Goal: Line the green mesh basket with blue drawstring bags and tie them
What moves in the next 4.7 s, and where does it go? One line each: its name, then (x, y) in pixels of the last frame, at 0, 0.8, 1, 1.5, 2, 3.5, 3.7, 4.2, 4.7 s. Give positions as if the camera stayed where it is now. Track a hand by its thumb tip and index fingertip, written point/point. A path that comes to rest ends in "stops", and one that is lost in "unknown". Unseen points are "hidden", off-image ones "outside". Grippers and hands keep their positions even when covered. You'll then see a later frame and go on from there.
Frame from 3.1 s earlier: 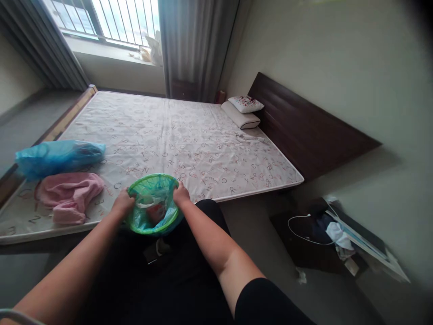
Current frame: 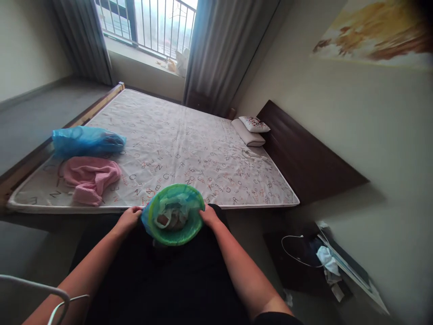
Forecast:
blue bag with red drawstring: (172, 215) (174, 214) (171, 215) (173, 217) (168, 209) (172, 224) (173, 223) stops
left hand: (147, 212)/(144, 211) (145, 208)/(144, 211) (139, 202)/(141, 205) (161, 215)/(161, 219) (186, 226)/(184, 229) (148, 208)/(140, 185) (148, 209)/(136, 186) (150, 211)/(137, 184) (151, 212)/(138, 184)
right hand: (197, 211)/(196, 206) (199, 209)/(196, 205) (196, 210)/(194, 205) (195, 210)/(194, 204) (184, 211)/(183, 206) (191, 201)/(191, 200) (194, 199)/(196, 201) (203, 198)/(202, 196) (192, 202)/(190, 206)

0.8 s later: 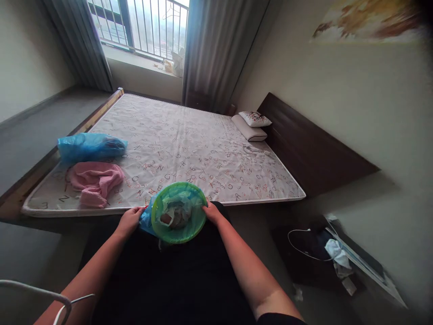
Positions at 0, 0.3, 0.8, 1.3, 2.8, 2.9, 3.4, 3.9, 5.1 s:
blue bag with red drawstring: (175, 213) (173, 214) (174, 215) (168, 208) (172, 222) (173, 221) (177, 220) (174, 219) (176, 213)
left hand: (147, 208)/(146, 211) (140, 202)/(142, 205) (162, 214)/(162, 218) (185, 223)/(184, 226) (146, 207)/(139, 185) (145, 208)/(135, 187) (147, 210)/(136, 185) (147, 211)/(136, 184) (130, 208)/(130, 204)
right hand: (200, 206)/(197, 203) (197, 208)/(195, 203) (196, 208)/(195, 202) (185, 209)/(184, 204) (191, 199)/(191, 198) (194, 197)/(196, 199) (202, 195)/(202, 194) (192, 200)/(190, 204) (231, 176)/(231, 172)

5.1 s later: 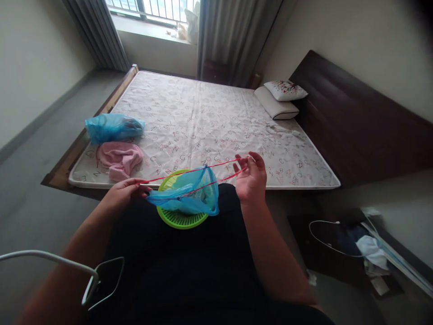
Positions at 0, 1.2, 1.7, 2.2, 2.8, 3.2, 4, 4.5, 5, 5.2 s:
blue bag with red drawstring: (187, 193) (191, 205) (196, 200) (195, 201) (200, 202) (197, 196) (194, 205) (196, 207) (190, 198) (187, 196)
left hand: (145, 186)/(145, 182) (197, 200)/(193, 201) (197, 200)/(199, 194) (211, 206)/(200, 213) (196, 190)/(193, 195) (186, 184)/(184, 188) (196, 194)/(192, 197) (194, 197)/(192, 199) (169, 182)/(168, 191) (162, 179)/(165, 184)
right hand: (249, 157)/(249, 153) (190, 194)/(195, 198) (212, 169)/(217, 168) (196, 173)/(197, 165) (207, 183)/(206, 184) (189, 213)/(192, 214) (192, 195)/(190, 189) (191, 184)/(189, 181) (223, 168)/(225, 167) (218, 175)/(219, 174)

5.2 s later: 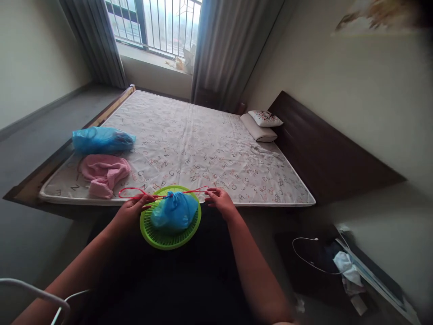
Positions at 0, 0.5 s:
left hand: (151, 195)/(153, 200) (145, 203)/(141, 202)
right hand: (205, 192)/(207, 191) (189, 201)/(187, 197)

